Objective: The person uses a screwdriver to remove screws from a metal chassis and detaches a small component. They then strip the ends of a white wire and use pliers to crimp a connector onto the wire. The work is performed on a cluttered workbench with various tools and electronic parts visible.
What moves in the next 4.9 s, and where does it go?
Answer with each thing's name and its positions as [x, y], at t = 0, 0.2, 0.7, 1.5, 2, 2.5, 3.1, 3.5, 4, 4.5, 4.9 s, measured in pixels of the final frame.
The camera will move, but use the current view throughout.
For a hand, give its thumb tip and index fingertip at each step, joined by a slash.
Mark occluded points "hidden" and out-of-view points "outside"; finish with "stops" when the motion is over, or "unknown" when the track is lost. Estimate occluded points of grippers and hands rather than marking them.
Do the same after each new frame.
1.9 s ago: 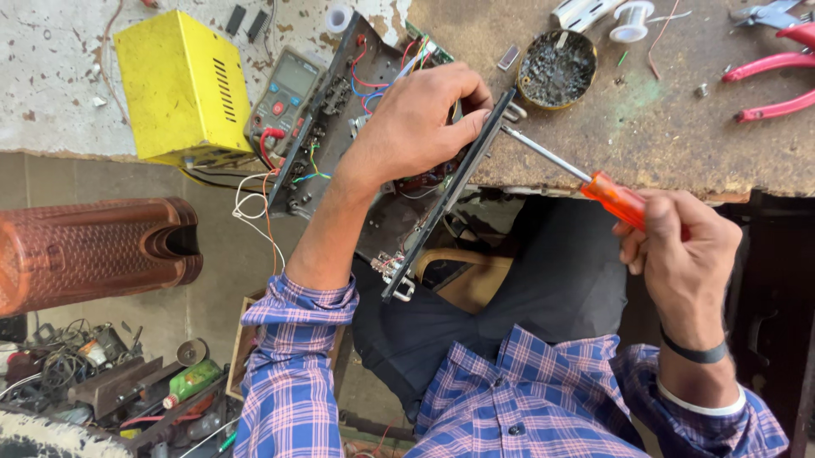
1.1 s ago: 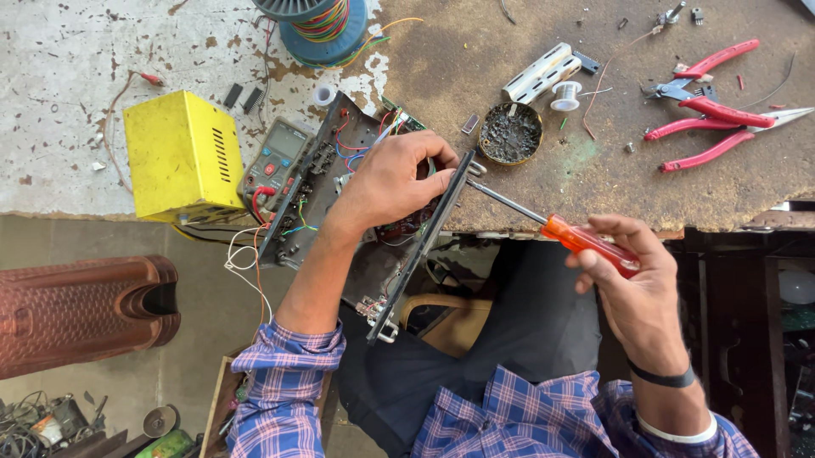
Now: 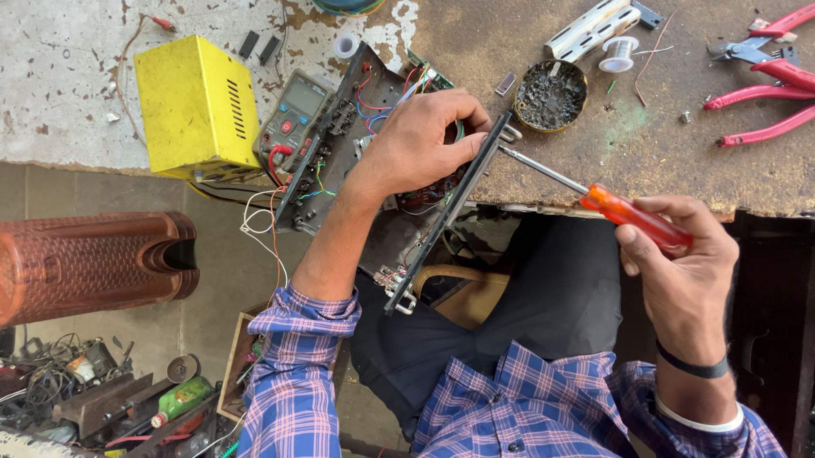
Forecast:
open metal amplifier chassis: [385, 176] [383, 179] [385, 178] [386, 178] [387, 176] [385, 173] [382, 167] [391, 166] [397, 162] stops
left hand: [487, 140]/[480, 129] [487, 142]/[481, 132] [487, 141]/[480, 131] [487, 142]/[481, 131] [488, 139]/[482, 129] [486, 137]/[480, 127] [496, 119]/[495, 105] [498, 122]/[497, 107] stops
right hand: [624, 218]/[629, 205] [643, 214]/[628, 206] [624, 216]/[628, 204] [642, 215]/[624, 222] [626, 216]/[618, 206] [616, 227]/[636, 205] [617, 228]/[630, 209] [631, 224]/[653, 194] [648, 200]/[642, 190] [625, 221]/[652, 191] [640, 202]/[634, 194]

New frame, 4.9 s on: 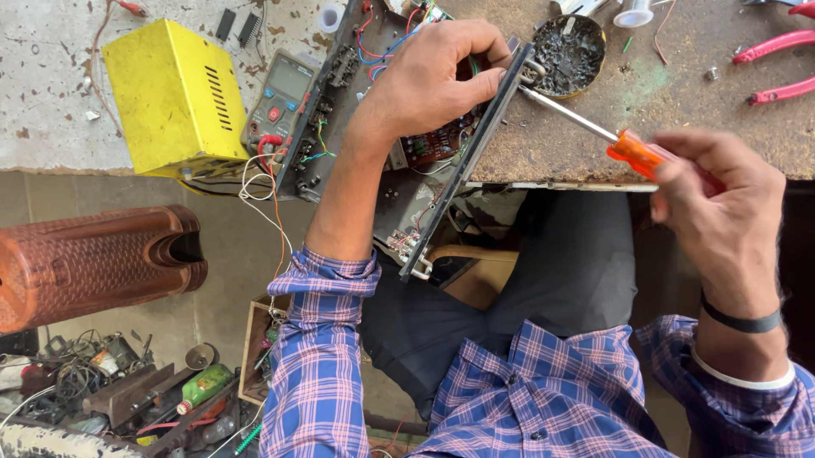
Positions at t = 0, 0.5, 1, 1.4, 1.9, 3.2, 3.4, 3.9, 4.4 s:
orange-handled screwdriver: [629, 149] [632, 146] [628, 150] [629, 150] [626, 154] [695, 75] stops
right hand: [665, 157]/[658, 149] [645, 162]/[668, 139] [655, 157]/[662, 143] [638, 168]/[672, 132] [650, 157]/[651, 144] [545, 99]/[543, 87] [545, 102]/[540, 88] [542, 102]/[542, 91] [528, 117]/[541, 89]

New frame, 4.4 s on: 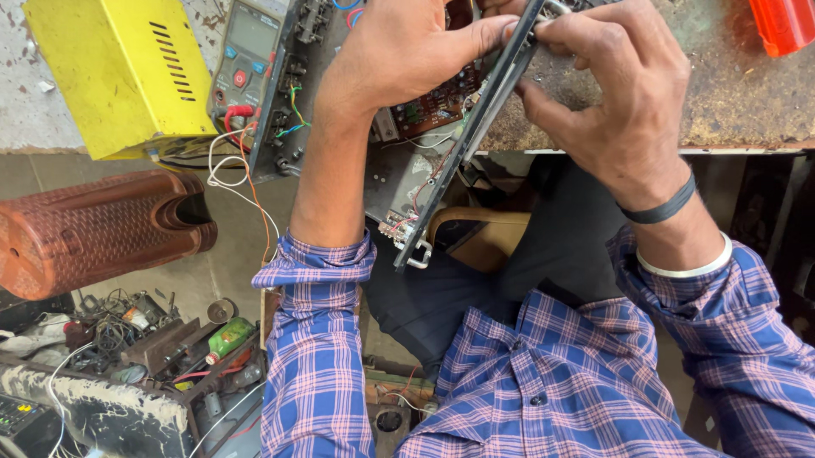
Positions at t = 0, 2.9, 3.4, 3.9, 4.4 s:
open metal amplifier chassis: [388, 112] [385, 111] [378, 110] [371, 164] [371, 164]
small black circuit module: [494, 104] [494, 104] [494, 104] [489, 153] [479, 168]
small metal screw: hidden [555, 46] [619, 24] [686, 1] [686, 1]
left hand: [509, 27]/[492, 7] [508, 23]/[518, 25] [490, 15]/[467, 14] [524, 53]/[489, 39] unknown
right hand: [543, 78]/[560, 43] [595, 55]/[582, 50] [699, 53]/[706, 29] [505, 161]/[532, 108] [508, 152]/[539, 118]

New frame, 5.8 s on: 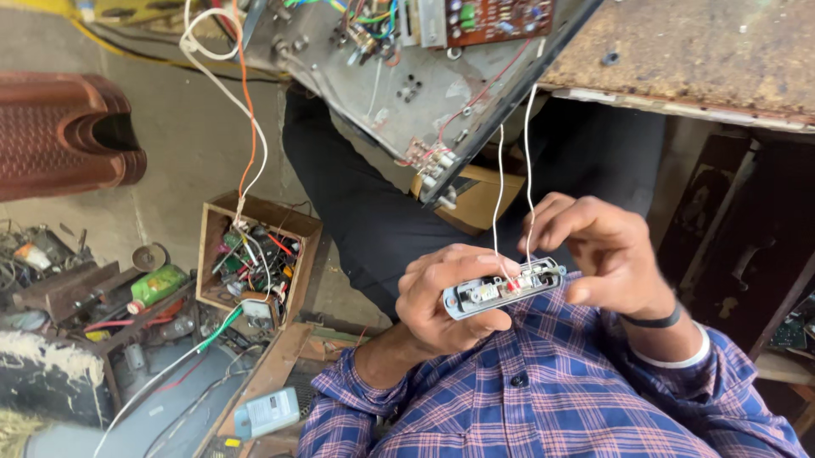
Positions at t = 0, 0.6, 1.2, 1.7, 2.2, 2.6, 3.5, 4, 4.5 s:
small black circuit module: [504, 288] [480, 267] [472, 262] [478, 235] [478, 232] [477, 239] [494, 239] [458, 202] [444, 234]
short white wire: [528, 191] [488, 194] hidden hidden hidden hidden hidden [488, 244] [504, 253]
left hand: [507, 330]/[491, 261] [464, 252]/[471, 205] [486, 234]/[484, 190] [490, 243]/[479, 184] [503, 234]/[486, 192] [500, 237]/[484, 199] [511, 237]/[500, 199] [462, 201]/[465, 172] [432, 204]/[454, 180]
right hand: [569, 294]/[549, 240] [515, 260]/[504, 223] [494, 258]/[499, 241] [489, 258]/[497, 243] [492, 253]/[501, 248] [496, 264]/[505, 255] [506, 260]/[507, 256] [520, 254]/[524, 262] [605, 223]/[578, 236]

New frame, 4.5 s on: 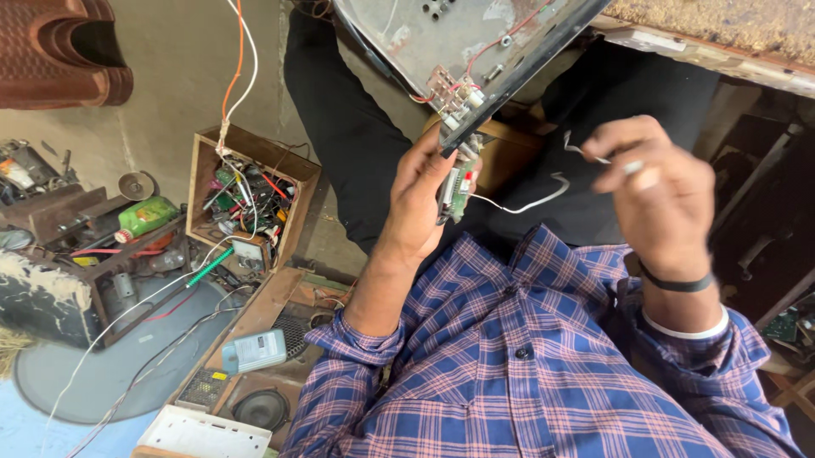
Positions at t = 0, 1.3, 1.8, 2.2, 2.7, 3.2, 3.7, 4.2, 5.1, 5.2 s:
small black circuit module: [458, 184] [485, 218] [484, 223] [492, 236] [491, 233] [480, 224] [490, 233] [493, 238] [483, 216] [480, 212]
short white wire: [522, 207] [545, 197] [542, 197] [534, 190] [537, 197] [536, 193] [539, 192] [539, 197] [532, 270] [532, 280]
left hand: [449, 150]/[474, 125] [545, 211]/[535, 185] [543, 218]/[530, 200] [546, 217]/[534, 204] [544, 220]/[534, 205] [534, 221]/[531, 202] [542, 216]/[535, 202] [543, 218]/[538, 204] [533, 221]/[533, 215] [529, 220]/[533, 215]
right hand: [640, 176]/[606, 191] [542, 195]/[553, 184] [542, 197]/[556, 192] [548, 194]/[560, 195] [551, 204]/[569, 205] [546, 219]/[558, 200] [549, 203]/[559, 199] [546, 203]/[562, 202] [550, 218]/[548, 226] [549, 220]/[546, 226]

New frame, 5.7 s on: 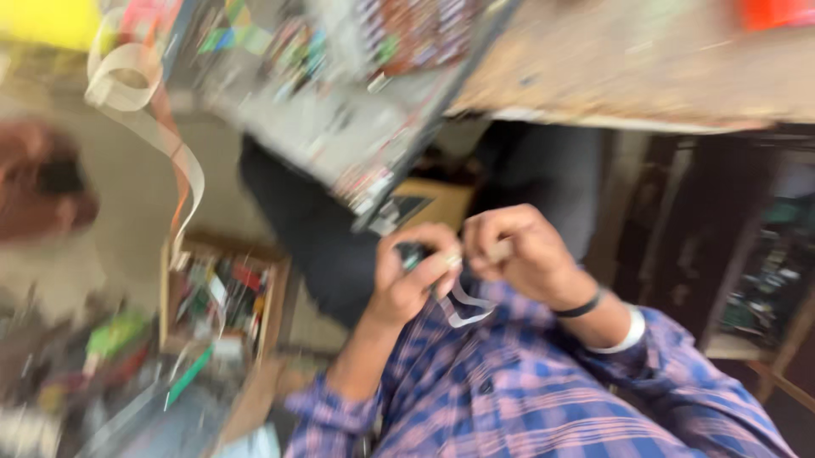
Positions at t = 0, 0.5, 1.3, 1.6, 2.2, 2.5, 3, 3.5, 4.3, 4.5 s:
small black circuit module: [411, 256] [416, 254] [399, 270] [400, 292] [400, 328] [403, 335] [406, 346] [407, 345] [402, 336] [405, 330]
short white wire: [461, 312] [460, 307] [453, 305] [451, 313] [440, 268] [413, 252] [407, 260] [416, 257] [430, 242] [417, 234]
left hand: [446, 259]/[450, 262] [442, 251]/[446, 244] [440, 260]/[435, 257] [446, 289]/[442, 273] [453, 315]/[442, 297] [459, 304]/[444, 295] [463, 311]/[444, 305] [458, 317]/[439, 303] [455, 320]/[443, 305] [460, 301]/[444, 295]
right hand: [503, 242]/[500, 262] [668, 45]/[682, 38] [456, 272]/[466, 251] [464, 292]/[488, 260] [472, 304]/[517, 289] [469, 297]/[528, 297] [473, 307]/[523, 291] [465, 314]/[528, 314] [473, 310]/[477, 282] [467, 297]/[462, 278]

